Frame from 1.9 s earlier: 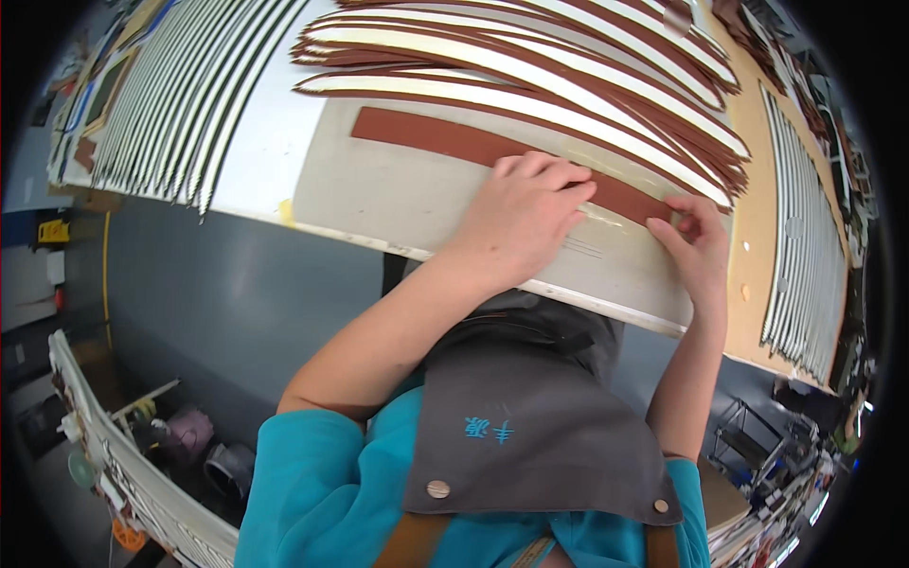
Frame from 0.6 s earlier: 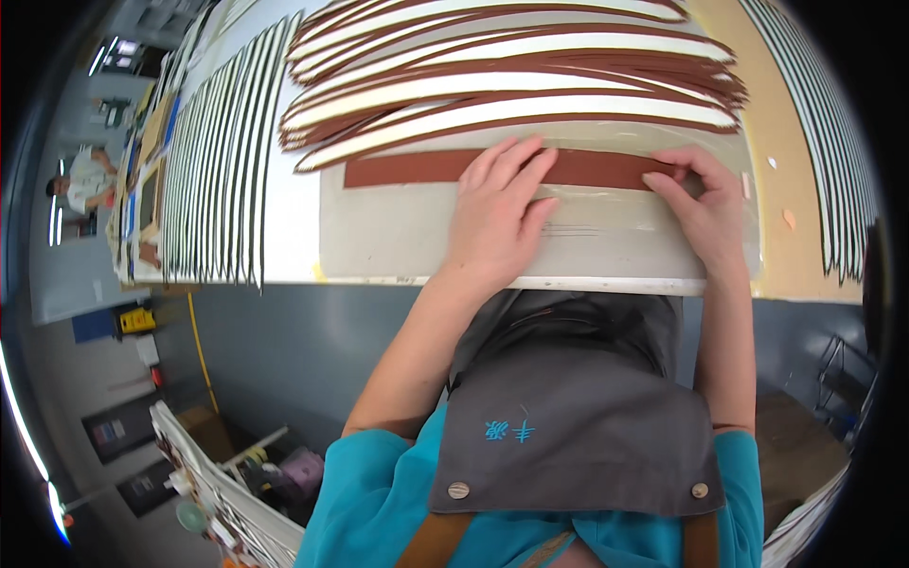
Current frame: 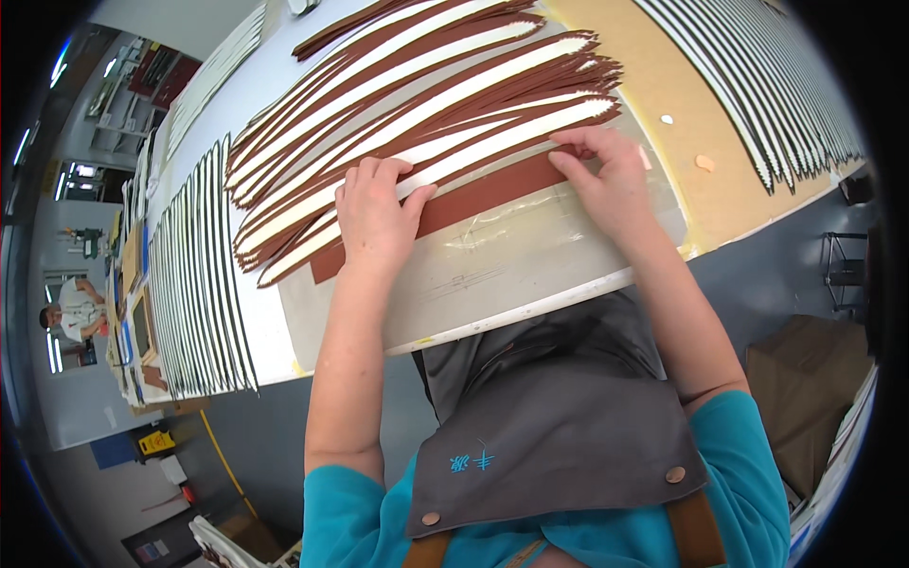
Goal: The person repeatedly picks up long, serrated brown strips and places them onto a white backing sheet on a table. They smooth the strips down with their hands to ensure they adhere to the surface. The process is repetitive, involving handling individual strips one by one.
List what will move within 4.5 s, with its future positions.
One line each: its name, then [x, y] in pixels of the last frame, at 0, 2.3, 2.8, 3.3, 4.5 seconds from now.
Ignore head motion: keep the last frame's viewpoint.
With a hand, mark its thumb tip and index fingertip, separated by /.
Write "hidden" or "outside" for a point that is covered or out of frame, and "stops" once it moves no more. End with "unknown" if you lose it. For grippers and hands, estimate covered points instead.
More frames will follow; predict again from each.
brown leather strip with square ends: [443, 210] [452, 178] stops
serrated brown strip with white lining: [426, 176] [463, 223] [456, 224] [456, 227] [437, 232]
left hand: [424, 191]/[404, 170] [437, 225]/[439, 210] [435, 223]/[435, 213] [518, 229]/[537, 203] [534, 217]/[552, 197]
right hand: [556, 155]/[557, 139] [619, 206]/[635, 157] [620, 208]/[635, 159] [622, 208]/[637, 159] [569, 179]/[563, 175]

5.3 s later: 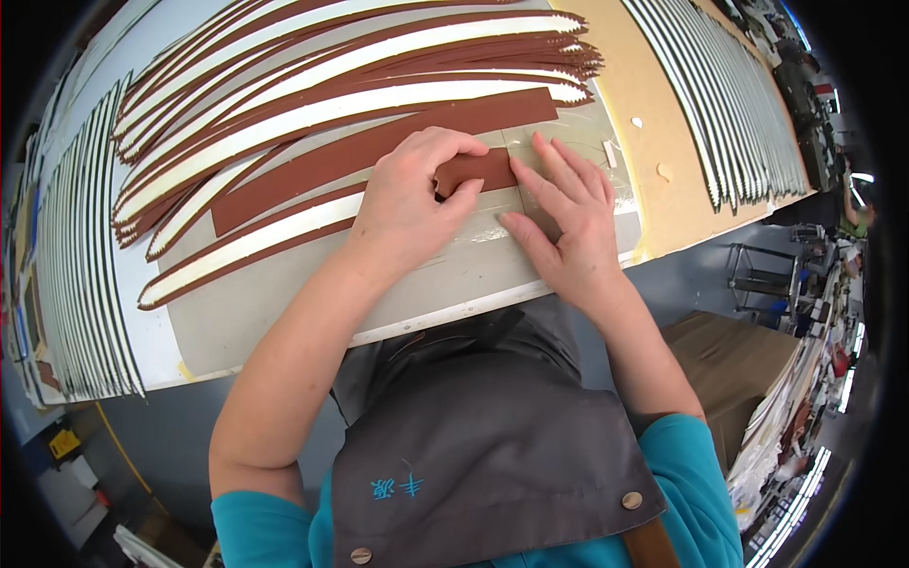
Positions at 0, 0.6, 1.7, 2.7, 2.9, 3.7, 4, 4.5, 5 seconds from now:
serrated brown strip with white lining: [344, 209] [342, 209] [330, 214] [312, 214] [308, 216] [312, 214] [321, 216] stops
left hand: [471, 183]/[479, 154] [463, 185]/[467, 150] [419, 187]/[431, 170] [423, 218]/[430, 180] [426, 227]/[424, 183] [424, 190]/[426, 163] [408, 209]/[428, 178] [400, 215]/[416, 186] [397, 221]/[414, 189]
right hand: [509, 222]/[512, 168] [505, 215]/[501, 162] [499, 218]/[490, 160] [483, 232]/[455, 167] [515, 216]/[483, 157] [511, 167]/[511, 149] [519, 217]/[511, 183] [513, 223]/[506, 185] [515, 216]/[502, 186]

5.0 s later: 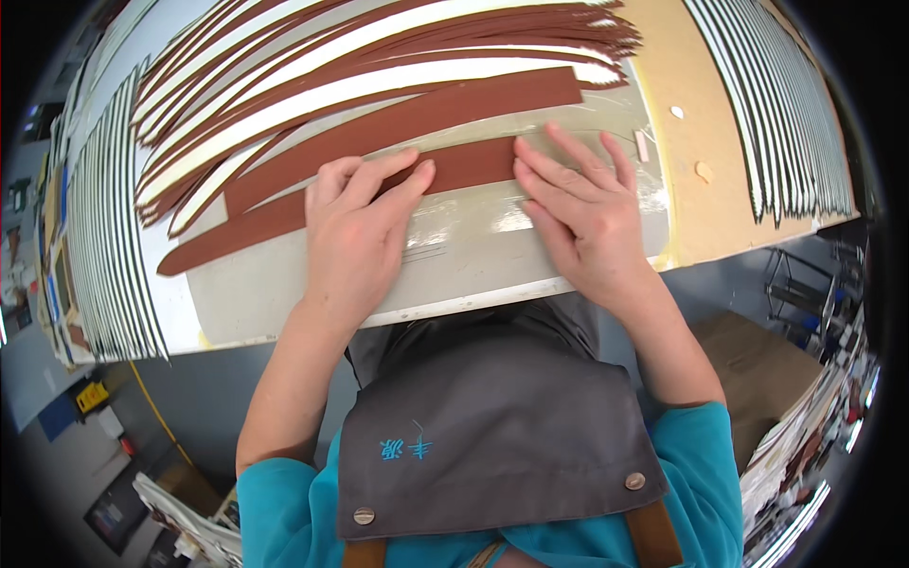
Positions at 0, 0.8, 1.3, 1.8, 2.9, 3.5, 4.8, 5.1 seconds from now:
serrated brown strip with white lining: [334, 197] [324, 197] [333, 189] [322, 194] [312, 192] stops
small yellow-orange chalk piece: [704, 172] [704, 172] [703, 165] [701, 160] [425, 142] [429, 127] [431, 145] [427, 143]
left hand: [408, 203]/[426, 171] [392, 221]/[407, 174] [381, 217]/[392, 170] [386, 214]/[396, 166] [417, 216]/[410, 171] [418, 216]/[411, 171] [406, 213]/[408, 175] [407, 212]/[408, 174]
right hand: [534, 205]/[521, 172] [550, 190]/[535, 163] [679, 154]/[683, 128] [703, 163]/[712, 160] [437, 125]/[447, 121] [446, 109]/[455, 106] [447, 127]/[456, 118] [438, 126]/[451, 120]

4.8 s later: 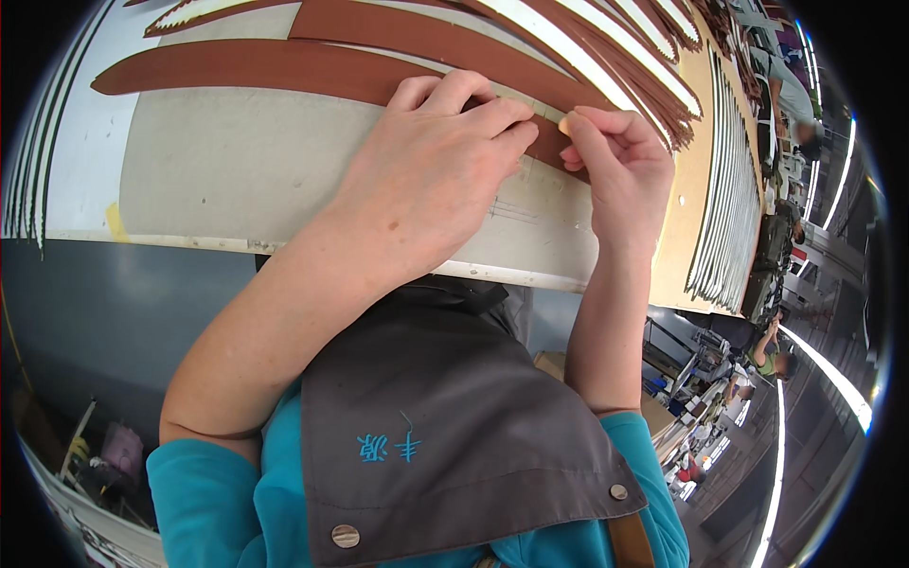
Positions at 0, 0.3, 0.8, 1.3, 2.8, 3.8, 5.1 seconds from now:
serrated brown strip with white lining: [386, 81] [383, 81] [385, 81] [388, 79] [403, 79] [506, 64] [518, 127]
small yellow-orange chalk piece: [565, 125] [553, 119] [551, 116] [621, 148] hidden hidden hidden
left hand: [499, 165]/[522, 133] [498, 165]/[524, 132] [499, 165]/[528, 130] [501, 161]/[528, 131] [499, 156]/[522, 121] outside [506, 196]/[545, 153]
right hand: [572, 118]/[576, 115] [558, 110]/[563, 111] [556, 107]/[560, 111] [631, 150]/[635, 145] [619, 167]/[626, 144] [625, 196]/[637, 163] [606, 226]/[633, 201]

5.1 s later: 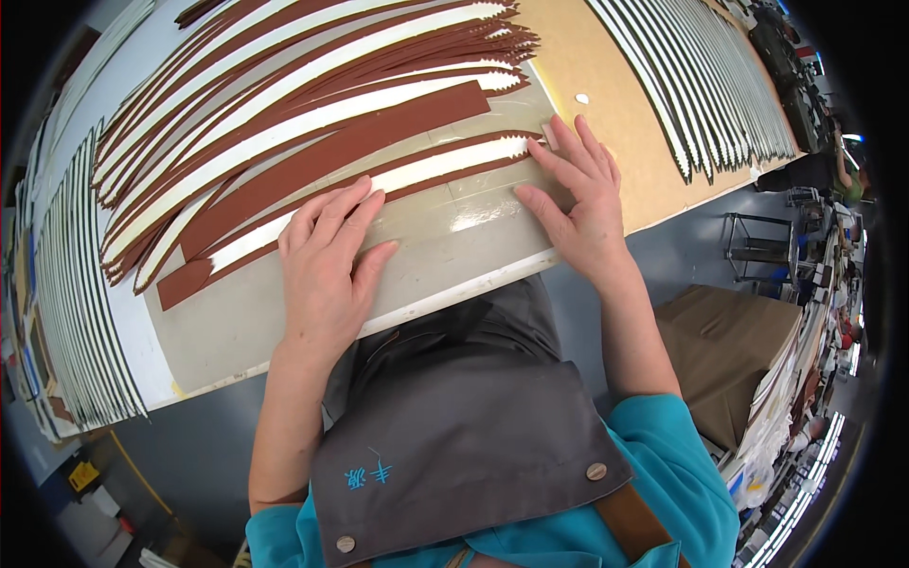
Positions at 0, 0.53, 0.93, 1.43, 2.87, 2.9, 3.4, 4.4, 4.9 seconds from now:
serrated brown strip with white lining: [348, 196] [351, 196] [343, 196] [344, 204] [342, 187] [342, 187] [336, 194] [319, 204] [311, 207]
left hand: [382, 249]/[378, 196] [381, 246]/[376, 198] [402, 200]/[418, 172] [405, 207]/[437, 173] [425, 192]/[448, 166] [425, 192]/[448, 166] [425, 185]/[444, 163] [428, 184]/[445, 164] [426, 184]/[424, 163]

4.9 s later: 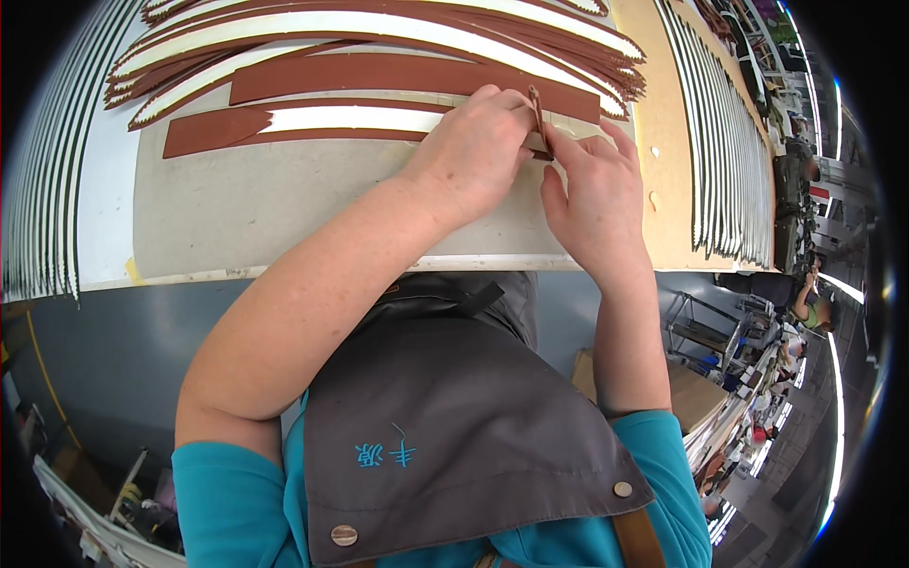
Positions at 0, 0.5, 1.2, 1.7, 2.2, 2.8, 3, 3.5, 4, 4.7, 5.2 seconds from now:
serrated brown strip with white lining: [391, 118] [376, 116] [361, 116] [362, 117] [363, 116] [361, 117] [362, 118] [365, 120] [370, 120] [355, 120] [352, 121]
left hand: [518, 153]/[525, 134] [508, 146]/[513, 106] [475, 130]/[480, 109] [473, 128]/[487, 109] [472, 126]/[486, 109] [471, 128]/[491, 116] [470, 132]/[492, 114] [493, 158]/[522, 137] [495, 158]/[518, 136] [416, 135]/[433, 92] [446, 140]/[452, 117]
right hand: [557, 168]/[547, 137] [554, 170]/[546, 133] [556, 172]/[543, 135] [554, 176]/[534, 132] [546, 184]/[520, 143] [548, 193]/[529, 150] [548, 192]/[528, 149] [542, 190]/[526, 150] [550, 171]/[552, 131] [531, 174]/[532, 130] [533, 177]/[533, 130]

